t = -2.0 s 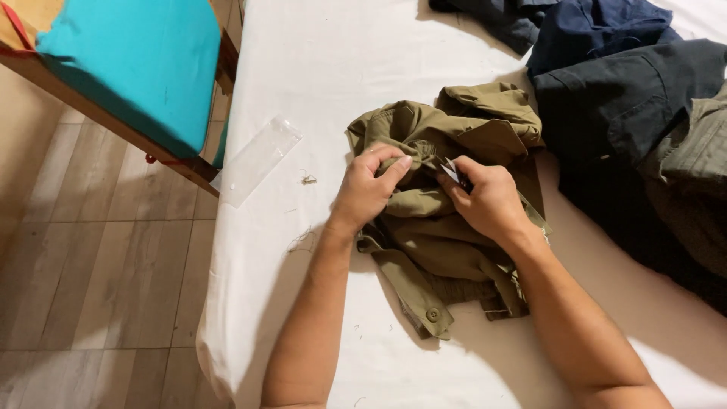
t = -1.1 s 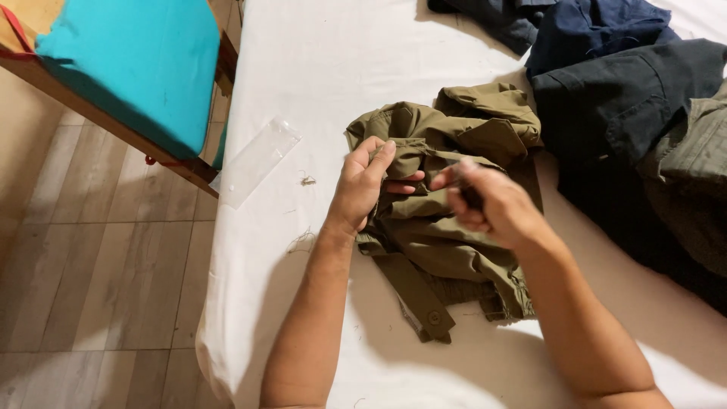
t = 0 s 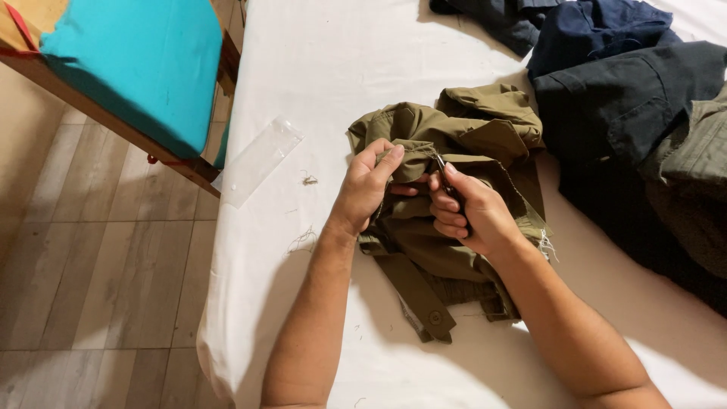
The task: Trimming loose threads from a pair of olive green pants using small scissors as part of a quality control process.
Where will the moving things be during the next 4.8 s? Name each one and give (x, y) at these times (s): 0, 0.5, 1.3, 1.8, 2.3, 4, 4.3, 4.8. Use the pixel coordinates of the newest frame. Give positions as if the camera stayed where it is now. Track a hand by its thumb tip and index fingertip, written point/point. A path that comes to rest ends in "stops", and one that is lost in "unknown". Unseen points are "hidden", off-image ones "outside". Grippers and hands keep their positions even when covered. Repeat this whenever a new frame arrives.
olive green pants: (427, 216) (427, 215) (441, 213) (436, 211) (457, 207) (503, 197) (449, 198) (451, 201)
small black thread scissors: (448, 182) (453, 179) (480, 175) (459, 172) (564, 174) hidden (550, 187) (519, 184)
left hand: (402, 143)/(404, 161) (412, 145)/(409, 168) (424, 163)/(404, 171) (369, 170)/(390, 160) (397, 266)/(398, 250) (342, 64)/(341, 57) (328, 136)/(321, 135) (486, 256)/(438, 277)
right hand: (448, 165)/(430, 184) (457, 161)/(433, 182) (444, 175)/(454, 147) (443, 185)/(450, 160) (532, 184)/(527, 182) (711, 215)/(689, 219) (532, 204)/(544, 210) (477, 201)/(488, 167)

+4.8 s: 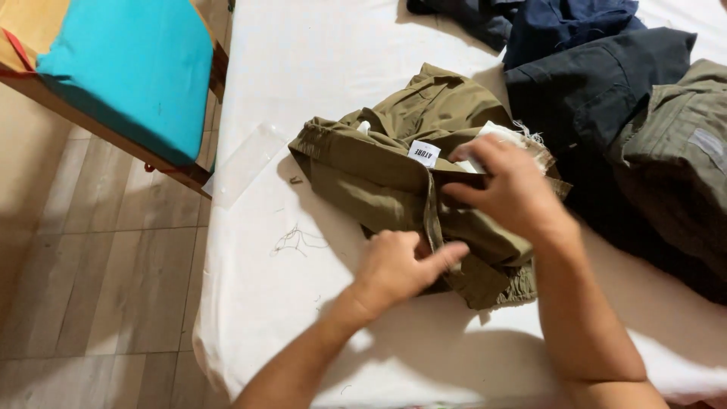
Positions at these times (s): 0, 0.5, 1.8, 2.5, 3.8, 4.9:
olive green pants: (423, 191) (421, 197) (410, 208) (405, 216) (415, 200) (403, 205)
small black thread scissors: (491, 172) (460, 170) (441, 184) (431, 201) (452, 170) (427, 180)
left hand: (456, 241)/(414, 264) (367, 250)/(362, 235) (407, 197)/(406, 187) (409, 195)/(406, 187) (400, 185)/(391, 186) (401, 168)/(393, 175)
right hand: (448, 190)/(456, 157) (435, 172)/(432, 169) (435, 164)/(425, 197) (418, 183)/(419, 211) (431, 170)/(436, 170) (424, 166)/(416, 194)

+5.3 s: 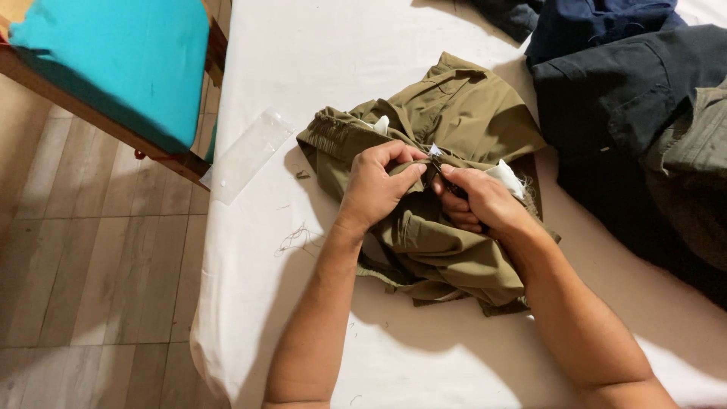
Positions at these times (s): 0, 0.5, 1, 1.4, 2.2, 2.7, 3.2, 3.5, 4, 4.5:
olive green pants: (426, 207) (426, 200) (429, 196) (430, 195) (427, 200) (427, 199) (432, 203) (429, 194) (443, 200) (441, 198)
small black thread scissors: (449, 182) (461, 169) (486, 162) (476, 165) (455, 173) (455, 172) (465, 170) (483, 157) (492, 157) (472, 167)
left hand: (424, 167)/(415, 176) (419, 163)/(409, 173) (415, 161)/(404, 173) (406, 152)/(389, 167) (416, 155)/(398, 170) (418, 157)/(398, 171) (430, 178)/(401, 187) (382, 169)/(366, 174) (431, 178)/(419, 169) (420, 173)/(422, 168)
right hand: (444, 166)/(435, 192) (459, 151)/(444, 176) (456, 153)/(456, 156) (492, 129)/(473, 140) (458, 154)/(438, 181) (455, 155)/(441, 179) (439, 167)/(439, 160) (463, 153)/(461, 156) (469, 169)/(471, 175) (483, 139)/(482, 137)

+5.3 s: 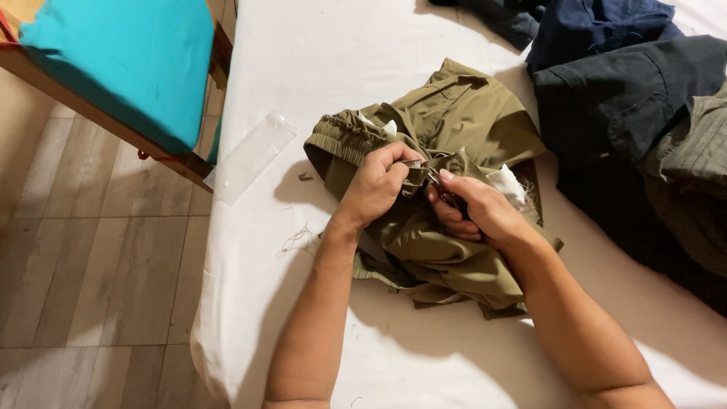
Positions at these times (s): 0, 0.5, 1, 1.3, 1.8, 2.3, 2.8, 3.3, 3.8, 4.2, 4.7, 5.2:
olive green pants: (423, 214) (423, 213) (430, 208) (430, 198) (433, 201) (424, 213) (421, 209) (424, 208) (433, 199) (432, 193) (444, 196) (438, 199)
small black thread scissors: (442, 187) (444, 188) (456, 175) (475, 167) (487, 164) (447, 187) (445, 186) (446, 186) (488, 154) (491, 157) (508, 165) (464, 175)
left hand: (407, 165)/(426, 164) (406, 169)/(426, 169) (407, 170)/(426, 172) (382, 159)/(398, 163) (417, 182)/(415, 168) (420, 168)/(422, 161) (421, 165)/(424, 160) (420, 167)/(424, 160) (424, 165)/(426, 159) (395, 144)/(393, 144) (407, 152)/(407, 156) (396, 146)/(398, 154)
right hand: (445, 171)/(431, 199) (443, 170)/(433, 196) (438, 181)/(441, 173) (459, 168)/(467, 177) (467, 161)/(469, 172) (454, 167)/(433, 192) (448, 164)/(431, 193) (446, 166)/(434, 192) (457, 161)/(456, 145) (470, 159)/(473, 165) (486, 164)/(490, 160) (469, 154)/(450, 182)

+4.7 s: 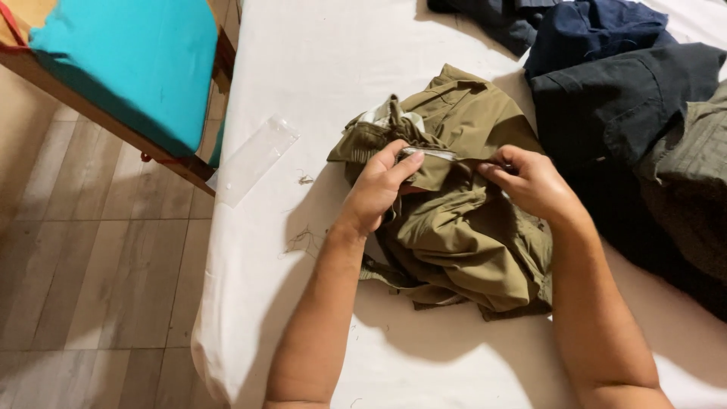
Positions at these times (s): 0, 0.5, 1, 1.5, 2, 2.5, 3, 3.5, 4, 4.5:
small black thread scissors: (505, 168) (463, 178) (460, 177) (461, 177) (464, 176) (473, 172) (469, 175) (464, 178) (476, 174) (475, 168)
left hand: (406, 155)/(407, 159) (396, 149)/(398, 158) (397, 148)/(398, 158) (396, 148)/(398, 158) (397, 151)/(399, 160) (423, 148)/(432, 149) (380, 140)/(380, 144) (377, 140)/(378, 143) (382, 140)/(380, 138) (399, 166)/(409, 173)
right hand: (484, 167)/(488, 164) (467, 157)/(449, 184) (461, 158)/(445, 185) (463, 157)/(447, 182) (464, 155)/(452, 176) (459, 169)/(464, 175) (497, 139)/(487, 138) (467, 155)/(443, 185) (479, 147)/(451, 167) (456, 166)/(454, 179)

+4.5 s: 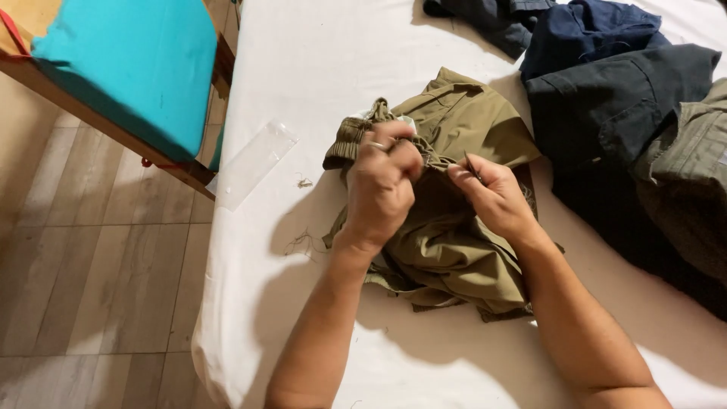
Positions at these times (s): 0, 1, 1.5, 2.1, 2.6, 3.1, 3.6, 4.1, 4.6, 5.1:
olive green pants: (438, 202) (438, 201) (438, 201) (424, 209) (431, 210) (423, 214) stops
small black thread scissors: (474, 170) (484, 171) (476, 178) (442, 183) (449, 182) (433, 183) stops
left hand: (398, 169)/(408, 177) (410, 162)/(397, 177) (421, 165)/(407, 169) (404, 164)/(406, 165) (408, 164)/(410, 163) stops
right hand: (454, 169)/(453, 182) (456, 160)/(458, 162) (446, 170)/(449, 165) (427, 183)/(421, 176) (454, 149)/(423, 165) (429, 160)/(418, 186) (424, 165)/(418, 190) stops

